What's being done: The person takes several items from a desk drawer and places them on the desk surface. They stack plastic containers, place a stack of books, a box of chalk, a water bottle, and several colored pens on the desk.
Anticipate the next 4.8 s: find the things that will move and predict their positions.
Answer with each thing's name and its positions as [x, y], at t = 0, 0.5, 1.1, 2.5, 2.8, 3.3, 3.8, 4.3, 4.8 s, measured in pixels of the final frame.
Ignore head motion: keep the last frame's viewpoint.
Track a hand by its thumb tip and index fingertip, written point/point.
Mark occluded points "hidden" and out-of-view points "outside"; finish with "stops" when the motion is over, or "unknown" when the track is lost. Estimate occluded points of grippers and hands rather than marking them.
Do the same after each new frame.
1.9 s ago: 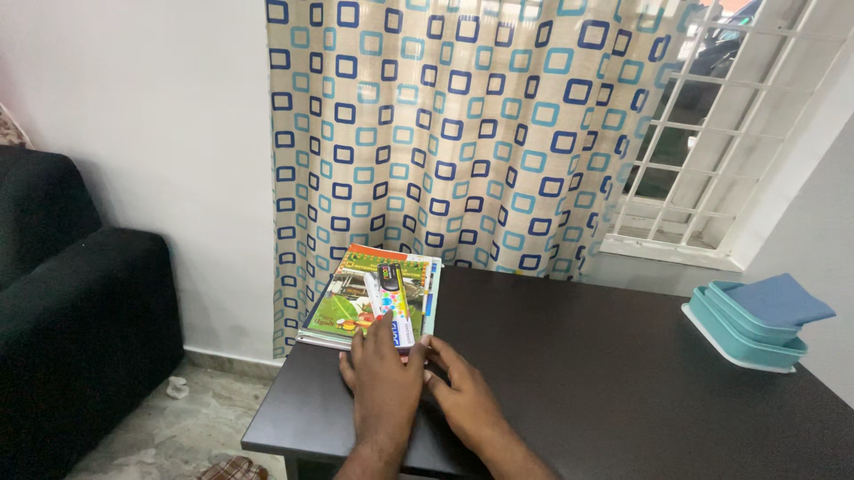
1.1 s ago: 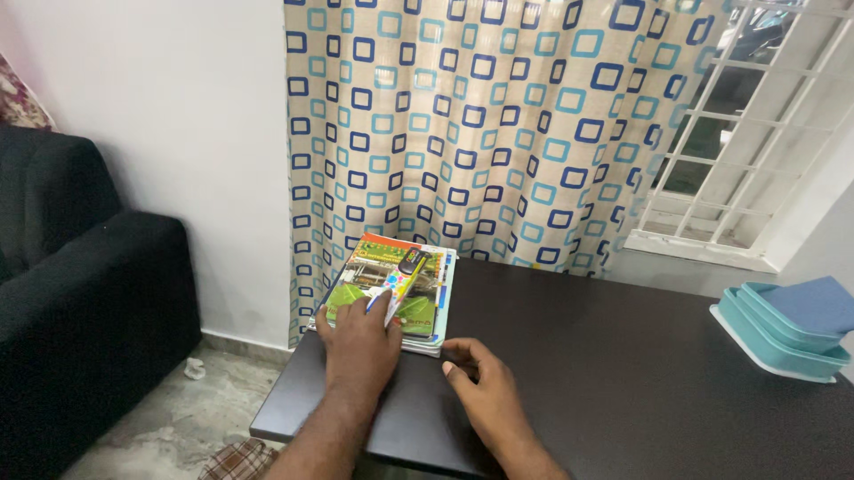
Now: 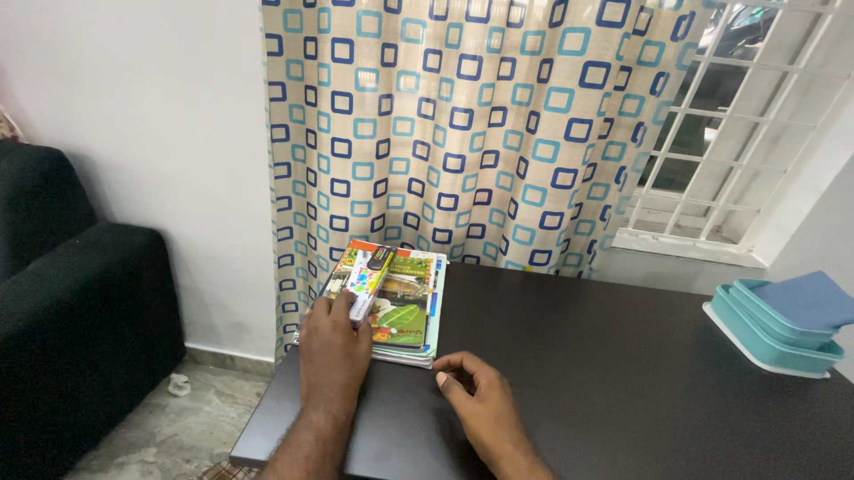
colorful DOMS pencil box: [370, 280] [362, 281] [353, 278] [389, 288] [386, 287] [384, 284] [384, 287] [368, 282] [371, 283]
red Nataraj pencil box: hidden hidden [357, 313] [354, 276] [356, 275] [352, 273] [354, 279] [344, 277] [347, 277]
left hand: [367, 319]/[349, 295] [353, 315]/[338, 291] [362, 318]/[326, 286] [382, 324]/[363, 293] [385, 326]/[367, 295] [372, 325]/[363, 290] [383, 332]/[382, 297] [375, 318]/[363, 290] [383, 323]/[359, 283]

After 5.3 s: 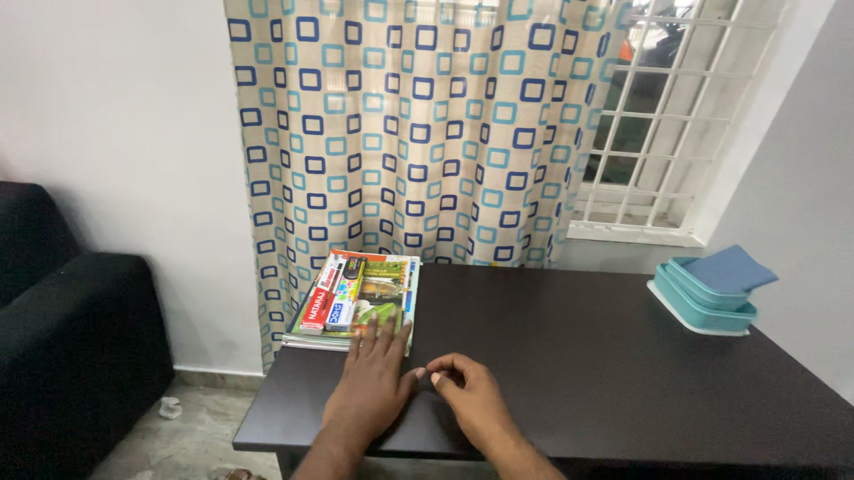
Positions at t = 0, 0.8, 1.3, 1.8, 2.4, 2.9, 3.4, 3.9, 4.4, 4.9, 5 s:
clear plastic jar with blue lid: hidden hidden hidden hidden outside [693, 479] [533, 358] [424, 280] [377, 248] [379, 242] [377, 240]
left hand: [420, 371]/[404, 320] [561, 436]/[542, 385] [578, 447]/[553, 386] [579, 450]/[554, 385] [580, 449]/[553, 383] [576, 436]/[542, 390] [551, 414]/[523, 379] [447, 314]/[409, 290] [395, 276]/[364, 254] stops
right hand: [435, 379]/[430, 372] outside outside outside/[784, 461] outside outside [523, 427]/[533, 371] [490, 407]/[497, 367] [480, 406]/[492, 375] stops

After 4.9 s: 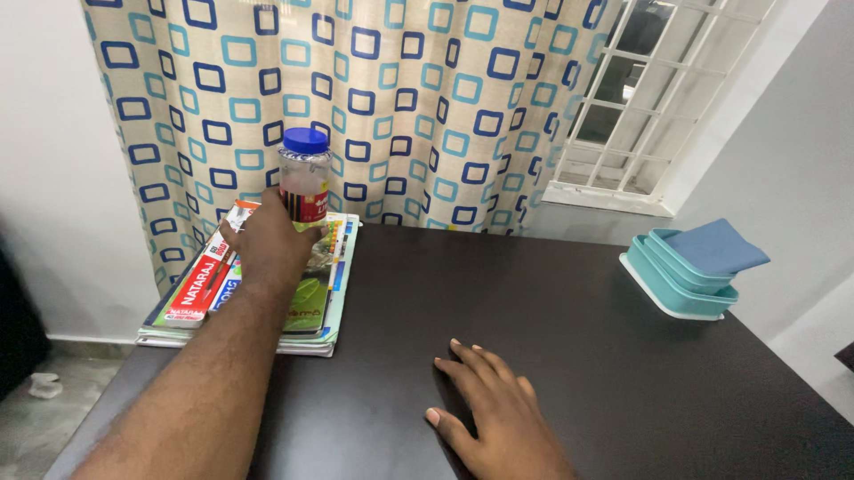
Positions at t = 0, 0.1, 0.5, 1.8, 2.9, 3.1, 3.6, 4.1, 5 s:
left hand: [324, 235]/[284, 201] [323, 236]/[283, 199] [328, 230]/[275, 189] outside/[520, 396] outside/[556, 399] outside/[557, 398] outside/[556, 398] outside/[556, 398] outside/[552, 397]
right hand: [428, 410]/[445, 360] [427, 410]/[444, 361] [431, 414]/[441, 361] outside outside outside outside outside outside

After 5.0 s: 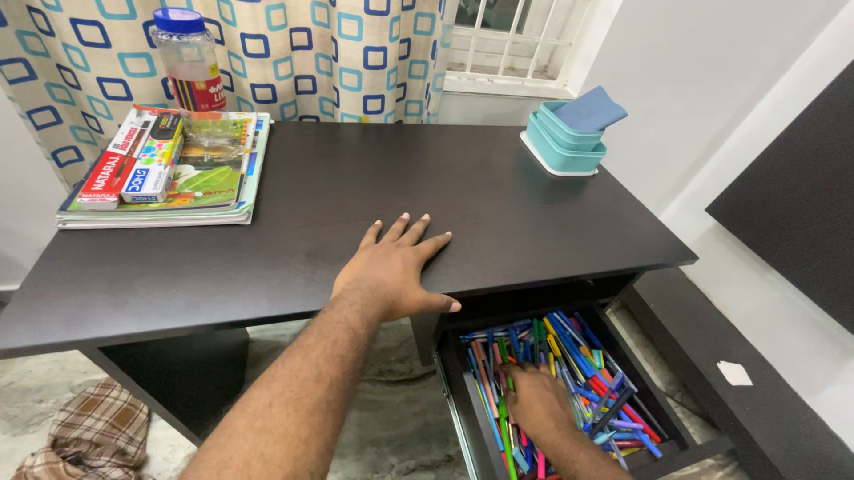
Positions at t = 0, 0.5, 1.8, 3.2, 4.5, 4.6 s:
green pen: [514, 347] [503, 367] [387, 197] [373, 200] stops
green pen: [507, 441] [507, 441] [507, 441] [507, 441] [520, 408] [525, 401]
left hand: [456, 315]/[447, 234] [458, 312]/[447, 235] [375, 245]/[363, 198] [386, 245]/[377, 203] [374, 235]/[366, 233] [373, 235]/[366, 233]
right hand: [513, 393]/[504, 365] [529, 397]/[520, 376] [391, 252]/[401, 215] [507, 341]/[497, 334] [522, 414]/[523, 393] [523, 405]/[528, 385]

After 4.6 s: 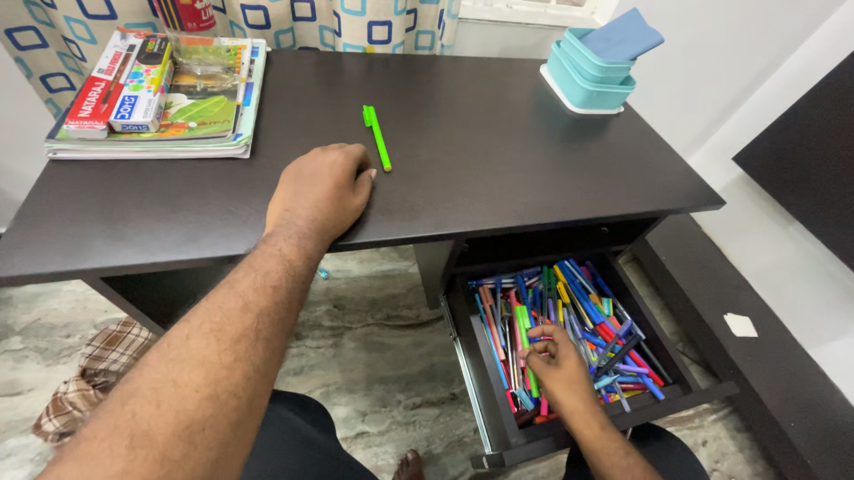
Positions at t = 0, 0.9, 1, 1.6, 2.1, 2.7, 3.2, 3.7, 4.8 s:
green pen: [527, 349] [408, 156] [400, 146] [373, 128] [383, 134] stops
left hand: [371, 175]/[364, 174] [364, 179]/[354, 171] [363, 180]/[353, 170] [365, 183]/[353, 170] [351, 183]/[352, 162] [421, 265]/[403, 180] [400, 283]/[433, 189] [423, 269]/[411, 173] [424, 261]/[408, 178]
right hand: [525, 353]/[531, 334] [418, 187]/[414, 168] [405, 180]/[403, 155] [388, 157]/[386, 139] [402, 169]/[396, 153] [447, 211]/[436, 199] [533, 293]/[524, 281] [499, 346]/[495, 327] [503, 339]/[503, 316]

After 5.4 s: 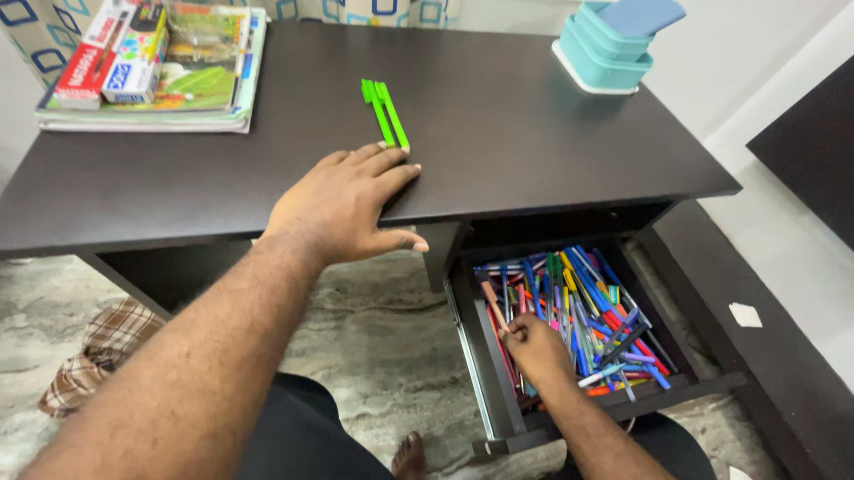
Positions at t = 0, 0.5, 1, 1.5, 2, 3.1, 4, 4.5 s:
peach pen: [496, 311] [525, 270] [458, 149] [410, 115] [398, 113] [401, 120] stops
left hand: [424, 247]/[413, 164] [421, 251]/[411, 163] [422, 240]/[397, 147] [421, 239]/[395, 150] [419, 238]/[396, 150] [420, 214]/[397, 146] [420, 207]/[401, 145] [421, 204]/[400, 146]
right hand: [501, 333]/[509, 333] [517, 301]/[520, 280] [459, 188]/[462, 161] [420, 140]/[419, 130] [413, 130]/[412, 130] [450, 194]/[443, 180] [507, 348]/[505, 338] [519, 353]/[534, 336]

